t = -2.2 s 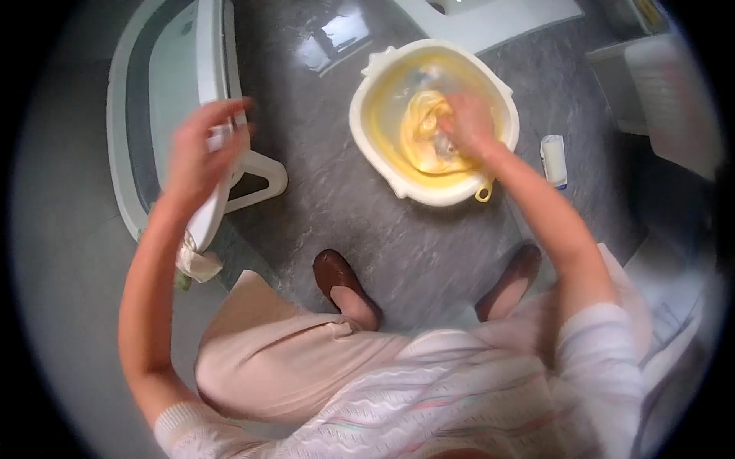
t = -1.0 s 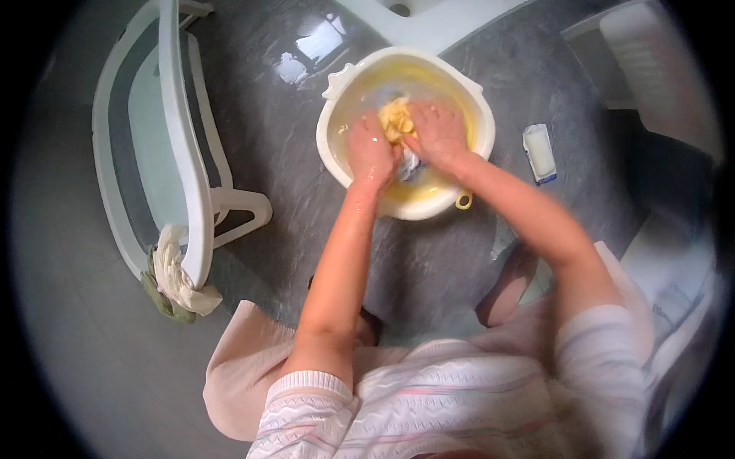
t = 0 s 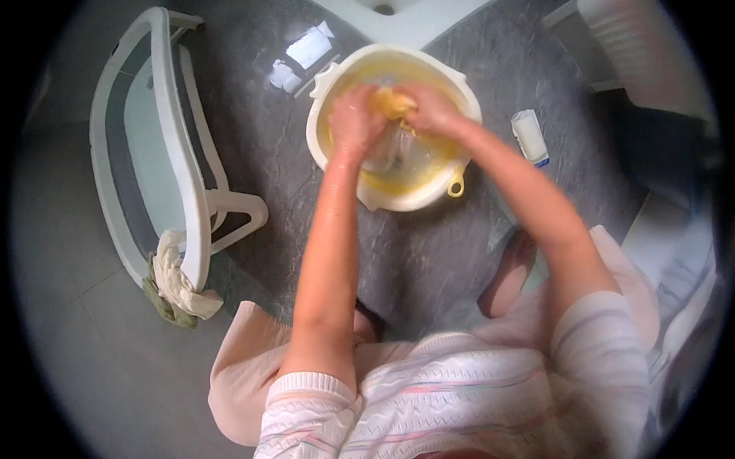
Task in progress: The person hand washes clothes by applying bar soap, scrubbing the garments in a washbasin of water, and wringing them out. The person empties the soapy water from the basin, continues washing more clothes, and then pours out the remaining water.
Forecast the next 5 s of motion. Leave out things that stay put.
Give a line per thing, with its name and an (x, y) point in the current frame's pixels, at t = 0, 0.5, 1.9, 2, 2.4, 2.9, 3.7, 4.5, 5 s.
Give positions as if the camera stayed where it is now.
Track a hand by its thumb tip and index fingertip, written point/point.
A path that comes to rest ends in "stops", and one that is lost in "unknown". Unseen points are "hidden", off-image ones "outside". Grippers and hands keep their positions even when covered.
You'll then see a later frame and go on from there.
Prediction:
yellow cloth: (393, 104) (361, 130) (393, 128) (395, 132) (368, 98) (367, 110) (401, 118) (400, 118) (155, 220)
left hand: (371, 111)/(374, 88) (341, 109)/(345, 104) (374, 113)/(362, 104) (386, 126)/(378, 114) (332, 101)/(338, 102) (341, 112)/(364, 118) (354, 119)/(392, 84) (435, 138)/(419, 124) (138, 124)/(151, 124)
right hand: (408, 111)/(396, 86) (365, 143)/(359, 127) (402, 113)/(407, 102) (405, 117)/(406, 106) (378, 85)/(349, 72) (375, 104)/(358, 95) (421, 72)/(378, 74) (379, 90)/(385, 88) (333, 185)/(326, 180)

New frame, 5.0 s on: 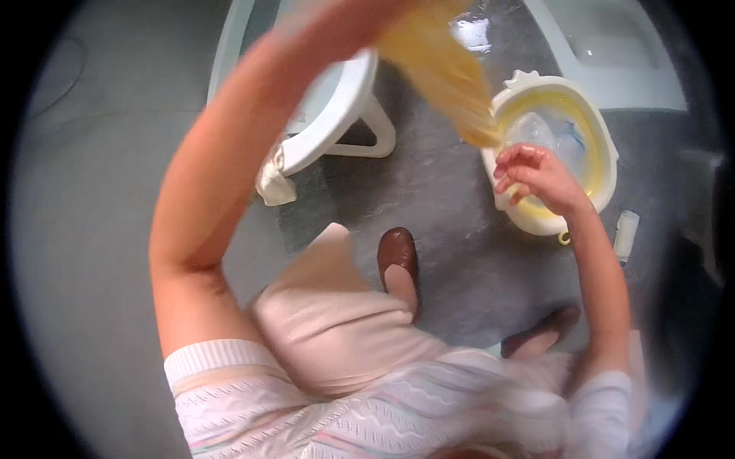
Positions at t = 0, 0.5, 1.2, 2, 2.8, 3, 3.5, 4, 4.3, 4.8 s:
yellow cloth: (442, 69) (266, 152) (263, 147) stops
white cloth with blue trim: (546, 135) (546, 135) (553, 150) (562, 142) (573, 143) (591, 139) (639, 144) (627, 141) (615, 137) (618, 151)
left hand: outside (278, 126)/(258, 107) (542, 147)/(530, 130) (543, 124)/(537, 119) (541, 135)/(540, 125) (533, 138)/(530, 120) (552, 121)/(543, 114) (535, 104)/(527, 103) (579, 90)/(587, 97) (580, 124)/(592, 99)
right hand: (514, 168)/(506, 159) (561, 141)/(564, 119) (554, 150)/(557, 134) (569, 139)/(571, 137) (591, 121)/(590, 124) (617, 108)/(612, 112) (683, 102)/(679, 103) (687, 116)/(683, 115) (613, 102)/(612, 94) (621, 130)/(607, 101)

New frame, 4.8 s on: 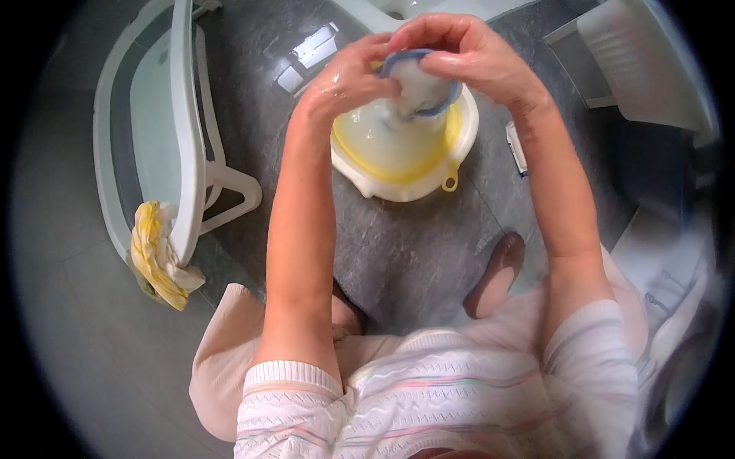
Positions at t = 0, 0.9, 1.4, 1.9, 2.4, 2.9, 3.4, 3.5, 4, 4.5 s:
white cloth with blue trim: (418, 87) (367, 115) (385, 113) (387, 120) (377, 126) (361, 136) (381, 114) (393, 105) (372, 138) (394, 121)
bar of soap: (518, 148) (518, 148) (553, 160) (577, 131) (386, 127) (408, 84) (427, 48) (419, 53) (374, 85) hidden
left hand: (394, 82)/(400, 48) (422, 96)/(411, 86) (440, 98)/(431, 82) (432, 114)/(418, 82) (369, 106)/(391, 92) (325, 106)/(369, 85) (351, 73)/(396, 58) (351, 66)/(402, 50) (366, 98)/(389, 89) (386, 85)/(395, 90)
right hand: (432, 60)/(397, 42) (519, 98)/(517, 82) (547, 171)/(560, 139) (564, 133)/(567, 112) (362, 133)/(370, 99) (356, 107)/(361, 84) (410, 50)/(417, 44) (431, 50)/(424, 48) (359, 95)/(371, 71) (417, 100)/(397, 92)

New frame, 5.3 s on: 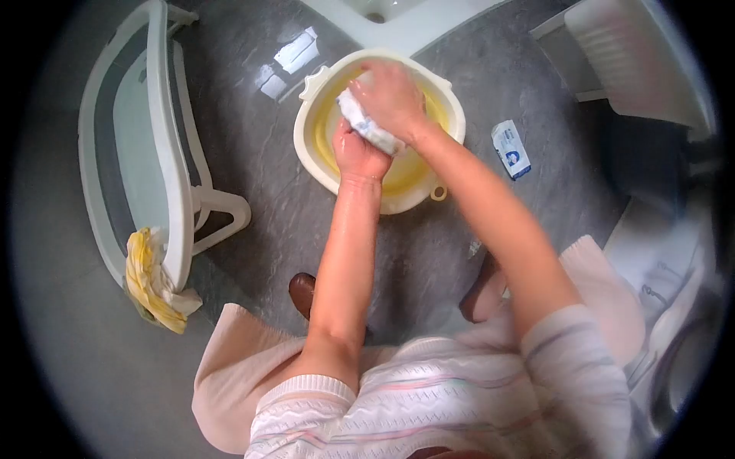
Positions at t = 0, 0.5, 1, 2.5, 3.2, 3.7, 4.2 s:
white cloth with blue trim: (367, 120) (388, 128) (387, 163) (379, 119) (424, 118) (417, 111) (409, 112)
bar of soap: hidden (422, 66) (350, 99) (384, 86) (526, 148) (515, 154) (514, 152)
left hand: (330, 106)/(360, 88) (347, 98)/(385, 90) (352, 114)/(367, 102) (356, 98)/(373, 88) (392, 77)/(424, 73) (388, 71)/(418, 68) (380, 73)/(412, 70)
right hand: (347, 93)/(360, 69) (407, 61)/(402, 57) (343, 124)/(341, 92) (371, 104)/(385, 71) (520, 139)/(510, 136) (509, 152)/(509, 152) (517, 150)/(521, 146)

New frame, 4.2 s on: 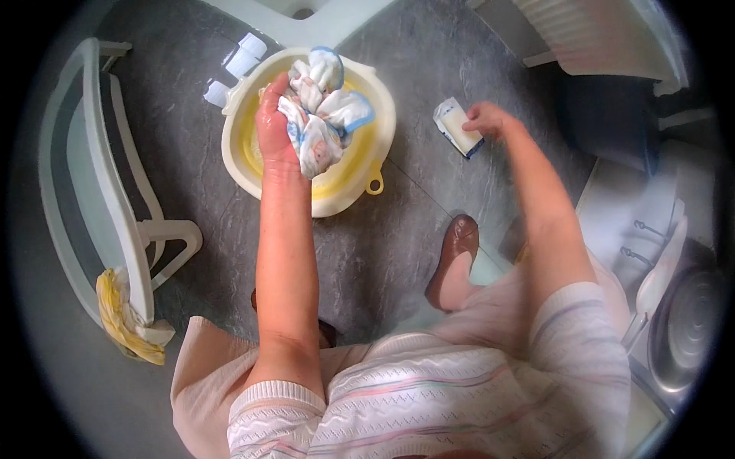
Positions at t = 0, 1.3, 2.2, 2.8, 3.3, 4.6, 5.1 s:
white cloth with blue trim: (320, 111) (333, 125) (299, 74) (299, 77) (256, 95) (312, 150) (227, 44)
bar of soap: (462, 129) (389, 169) stops
left hand: (282, 77)/(318, 65) (272, 118)/(283, 108) (273, 87)/(269, 62) (265, 100)/(275, 86) (202, 106)/(203, 83) (264, 107)/(276, 103) (149, 72)/(223, 7)
right hand: (464, 126)/(469, 121) (262, 138)/(267, 130) (260, 32)/(274, 42) (320, 13)/(312, 1) (308, 80)/(304, 59) (267, 86)/(278, 83) (227, 48)/(228, 30)

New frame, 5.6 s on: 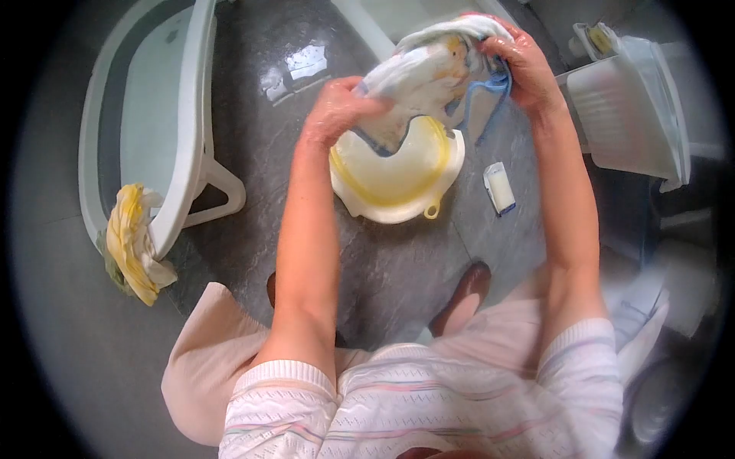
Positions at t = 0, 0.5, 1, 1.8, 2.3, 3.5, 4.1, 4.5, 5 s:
white cloth with blue trim: (431, 80) (395, 109) (410, 162) (414, 119) (408, 80) (415, 130) (428, 126) (401, 123) (394, 185)
left hand: (388, 105)/(380, 92) (350, 84)/(362, 72) (376, 113)/(385, 108) (394, 65)/(420, 75) (375, 74)/(379, 73) (379, 84)/(413, 91) (403, 134)/(399, 131) (370, 113)/(370, 93) (373, 139)/(384, 140)
right hand: (484, 50)/(465, 26) (420, 107)/(420, 102) (387, 106)/(390, 107) (413, 78)/(409, 72) (447, 61)/(446, 66) (409, 94)/(409, 89) (446, 60)/(450, 77) (420, 113)/(412, 105) (369, 143)/(373, 145)

